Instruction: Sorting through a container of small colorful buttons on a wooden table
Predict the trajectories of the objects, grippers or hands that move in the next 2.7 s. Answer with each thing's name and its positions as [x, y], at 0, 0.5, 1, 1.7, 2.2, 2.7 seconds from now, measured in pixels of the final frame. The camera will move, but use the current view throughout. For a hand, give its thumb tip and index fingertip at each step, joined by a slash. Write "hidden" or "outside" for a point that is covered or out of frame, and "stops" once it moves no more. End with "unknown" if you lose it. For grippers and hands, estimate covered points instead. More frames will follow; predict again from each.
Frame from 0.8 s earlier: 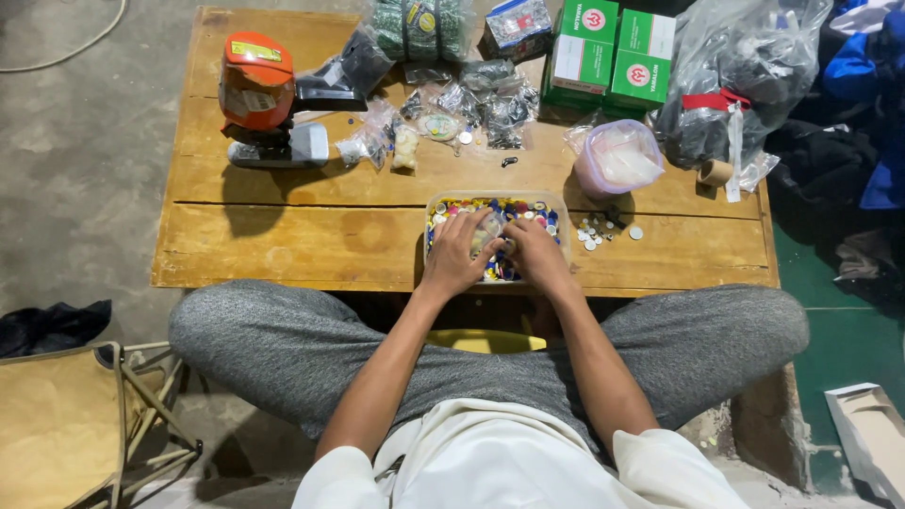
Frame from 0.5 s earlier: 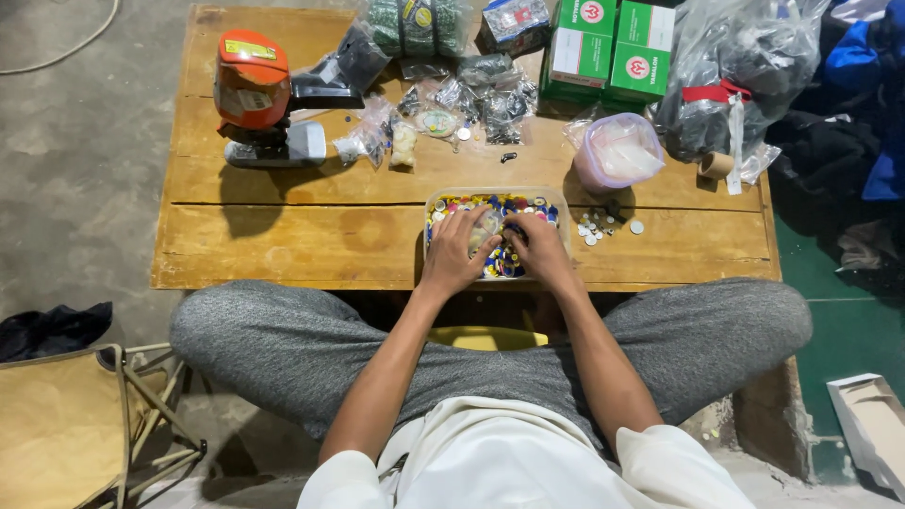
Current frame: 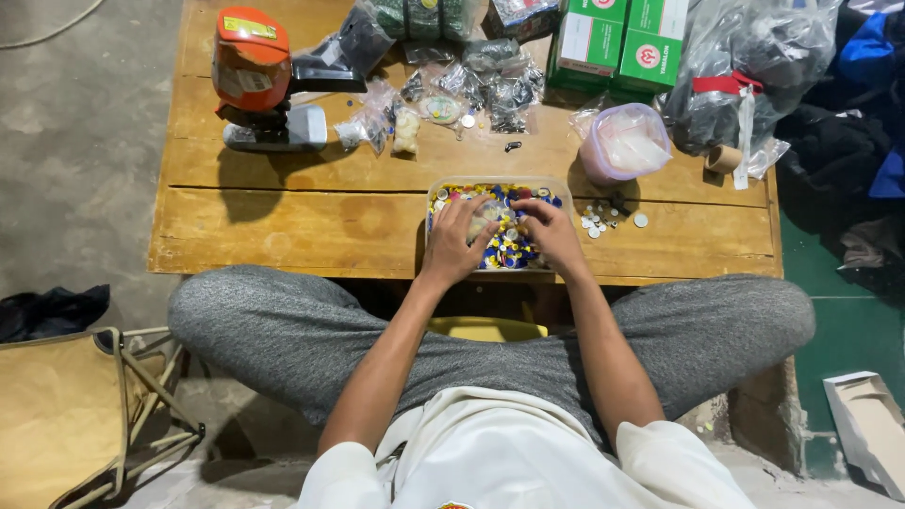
left hand: [501, 227]/[492, 198] [493, 218]/[484, 191] [493, 219]/[483, 192] [506, 238]/[500, 203] stops
right hand: [520, 223]/[509, 204] [523, 216]/[519, 196] [527, 210]/[520, 196] [507, 222]/[512, 211] [522, 213]/[515, 206] [497, 232]/[501, 226]

